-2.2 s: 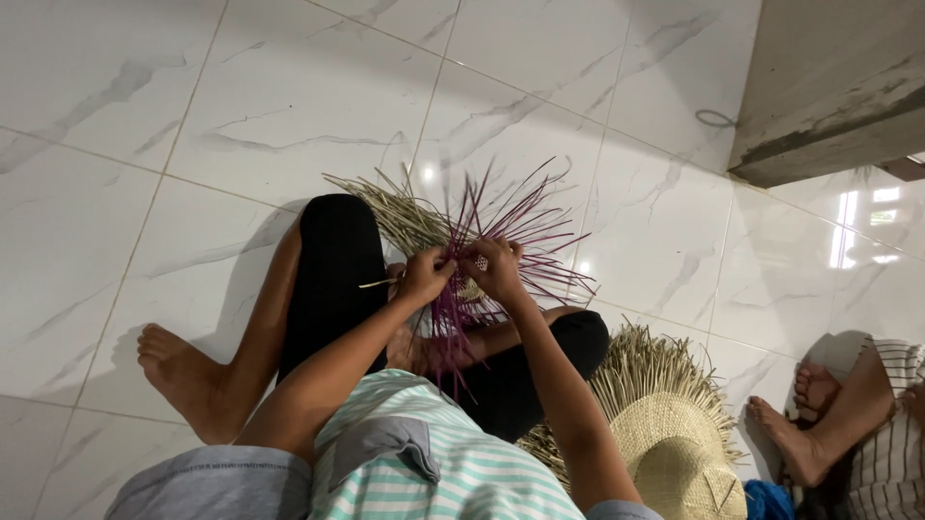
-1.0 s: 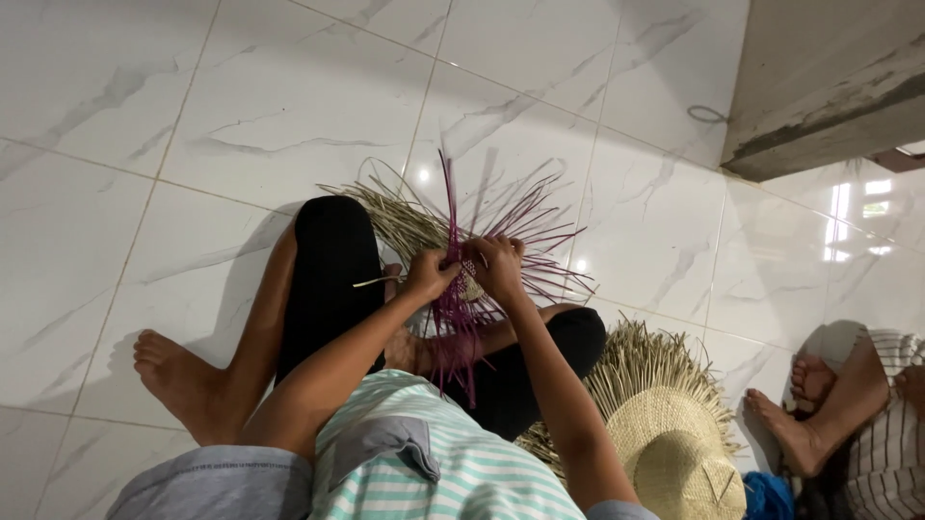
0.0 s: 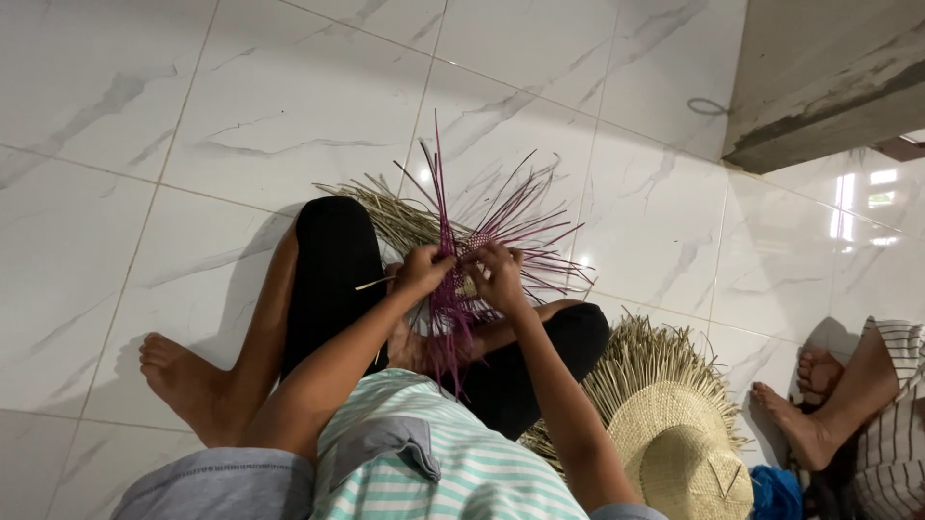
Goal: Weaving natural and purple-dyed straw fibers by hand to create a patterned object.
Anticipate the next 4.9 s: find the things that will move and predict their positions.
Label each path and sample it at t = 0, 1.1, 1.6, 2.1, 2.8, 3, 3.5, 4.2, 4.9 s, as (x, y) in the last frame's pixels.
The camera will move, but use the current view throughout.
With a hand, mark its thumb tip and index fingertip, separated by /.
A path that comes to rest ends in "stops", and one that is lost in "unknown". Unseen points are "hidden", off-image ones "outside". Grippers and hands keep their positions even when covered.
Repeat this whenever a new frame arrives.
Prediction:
purple and natural straw weaving: (464, 269) (476, 269) (489, 270) (493, 269) (492, 261) (492, 270) (500, 276) (510, 272) (514, 268)
bundle of natural straw: (397, 220) (397, 220) (397, 220) (453, 214) (432, 215) (432, 215) (495, 210) stops
left hand: (452, 260)/(450, 266) (468, 264)/(454, 257) (476, 278)/(455, 311) (449, 128)/(442, 145) (457, 341)/(449, 339) (456, 346)/(442, 344) (480, 166)/(474, 186) (471, 255)/(472, 257) (486, 273)/(484, 262)
right hand: (462, 268)/(466, 264) (441, 290)/(495, 280) (488, 308)/(503, 298) (483, 315)/(506, 295) (451, 293)/(485, 289) (449, 315)/(475, 320) (467, 318)/(469, 318) (468, 318)/(479, 320) (493, 286)/(496, 291)

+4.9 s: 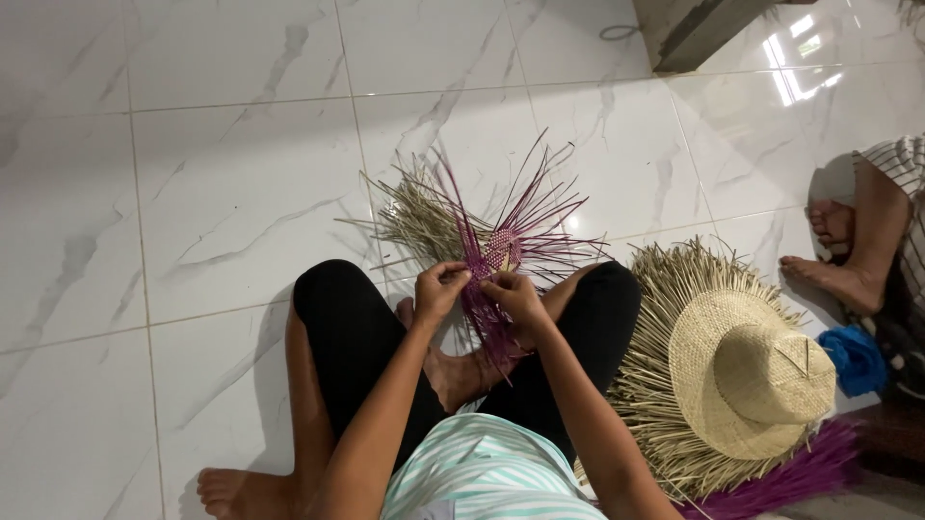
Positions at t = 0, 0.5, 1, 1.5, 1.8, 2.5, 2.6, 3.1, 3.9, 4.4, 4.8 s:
purple and natural straw weaving: (494, 260) (501, 260) (503, 254) (500, 237) (498, 274) (477, 296) stops
left hand: (471, 276)/(465, 267) (478, 281)/(469, 271) (478, 270)/(471, 267) (484, 270)/(478, 272) (484, 302)/(475, 305) (456, 304)/(454, 308) (457, 297)/(454, 312) (467, 283)/(461, 302) (462, 296)/(455, 305) (459, 311)/(450, 309) (458, 302)/(457, 301)
right hand: (482, 286)/(487, 289) (470, 296)/(489, 283) (462, 318)/(481, 308) (541, 255)/(541, 244) (523, 297)/(521, 283) (492, 319)/(499, 316) (482, 308)/(489, 307) (474, 276)/(477, 273) (474, 310)/(478, 319) (469, 317)/(467, 320) (471, 319)/(470, 318)

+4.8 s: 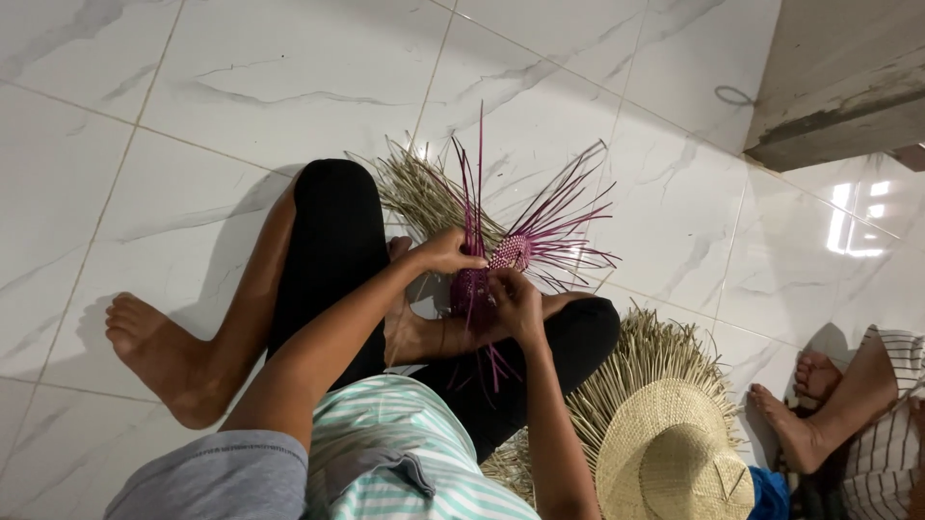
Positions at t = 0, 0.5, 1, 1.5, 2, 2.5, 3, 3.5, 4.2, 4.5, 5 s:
purple and natural straw weaving: (500, 261) (496, 259) (488, 258) (490, 250) (472, 261) (473, 256) (471, 253) stops
left hand: (477, 261)/(474, 260) (472, 265)/(463, 260) (458, 262)/(454, 262) (459, 259)/(460, 256) (459, 251)/(461, 250) (462, 250)/(464, 247) (462, 247)/(461, 245) (463, 245)/(463, 242) stops
right hand: (487, 283)/(486, 282) (489, 272)/(486, 276) (486, 268)/(483, 273) (487, 263)/(487, 269) (474, 268)/(468, 246) (463, 243)/(473, 239) (471, 246)/(476, 242) (468, 241)/(472, 232) (470, 256)/(474, 253) (472, 248)/(475, 245) (477, 243)/(484, 243)

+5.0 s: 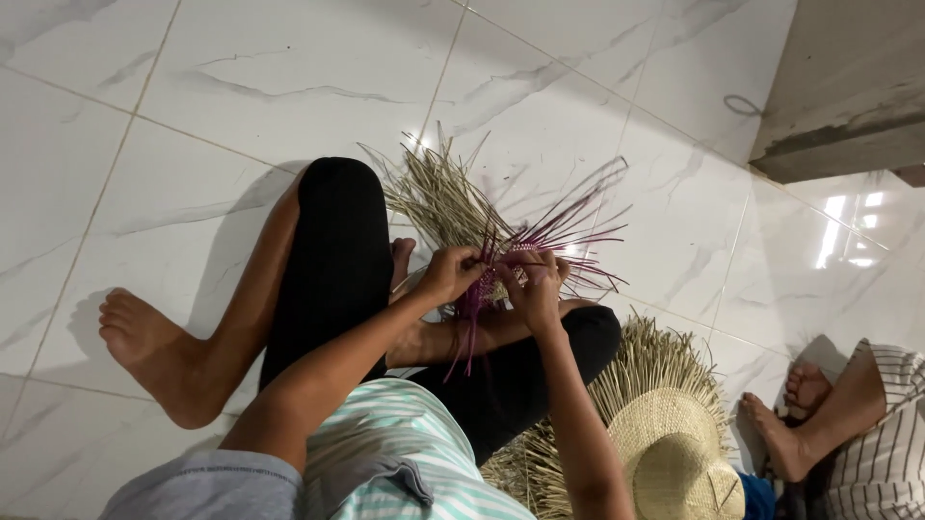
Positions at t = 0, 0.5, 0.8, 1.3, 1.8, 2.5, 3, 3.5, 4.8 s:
purple and natural straw weaving: (494, 274) (506, 279) (513, 270) (508, 274) (505, 271) (513, 270) (510, 272) (502, 275) (523, 281)
left hand: (485, 267)/(484, 263) (489, 275)/(486, 274) (490, 274)/(487, 277) (498, 276)/(490, 280) (491, 270)/(481, 275) (490, 271)/(483, 277) (492, 275)/(484, 279) (490, 274)/(479, 278) (419, 274)/(425, 281)
right hand: (495, 268)/(502, 268) (491, 288)/(499, 284) (498, 286)/(500, 284) (504, 266)/(504, 266) (501, 266)/(505, 262) (496, 303)/(498, 295) (501, 269)/(504, 266) (500, 271)/(504, 267) (436, 283)/(440, 279)

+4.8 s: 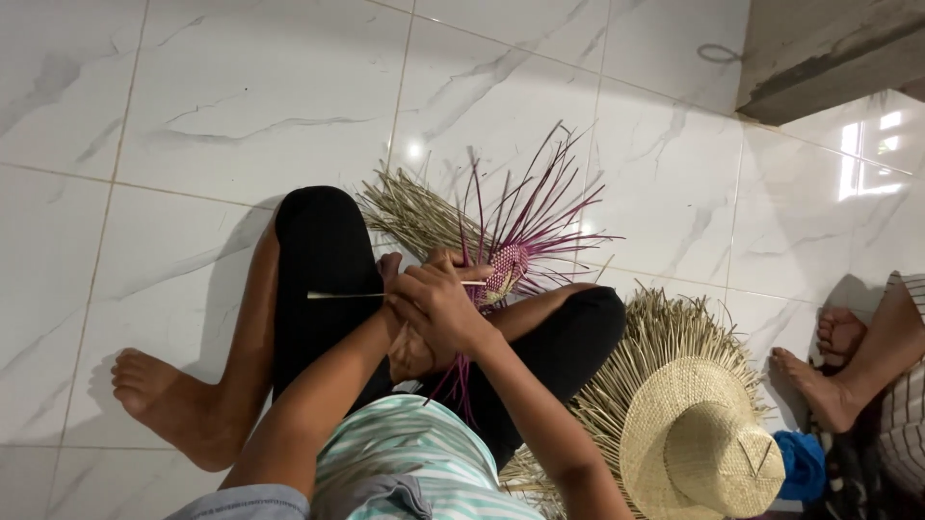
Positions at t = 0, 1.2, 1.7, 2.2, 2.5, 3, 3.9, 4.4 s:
purple and natural straw weaving: (500, 273) (486, 257) (485, 261) (473, 269) (470, 272) (469, 273) (470, 271) (475, 264)
left hand: (396, 287)/(403, 292) (447, 269)/(441, 264) (450, 269)/(449, 265) (452, 260)/(453, 255) (453, 263)/(452, 257) (456, 263)/(454, 261) (459, 261)/(458, 256) (463, 261)/(460, 262)
right hand: (398, 295)/(402, 290) (462, 267)/(467, 281) (465, 273)/(467, 281) (467, 276)/(463, 258) (455, 261)/(468, 255) (462, 258)/(473, 257) (465, 274)/(468, 267) (467, 278)/(471, 269)

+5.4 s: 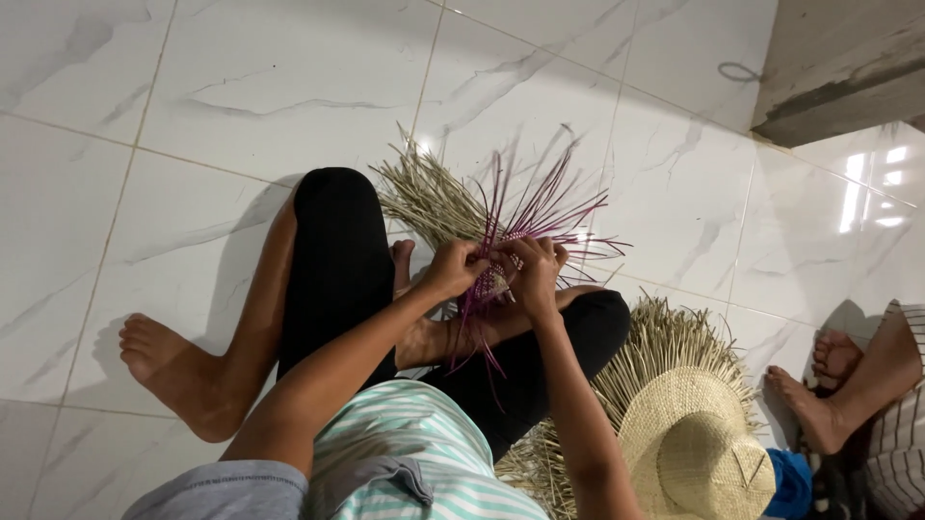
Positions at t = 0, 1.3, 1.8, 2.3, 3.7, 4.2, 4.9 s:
purple and natural straw weaving: (496, 270) (493, 270) (496, 269) (492, 274) (516, 250) (518, 254) (506, 254)
right hand: (491, 255)/(500, 251) (489, 247)/(499, 248) (481, 250)/(486, 243) (475, 266)/(488, 263) (500, 271)/(504, 261) (489, 273)/(487, 265) (482, 271)/(482, 282)

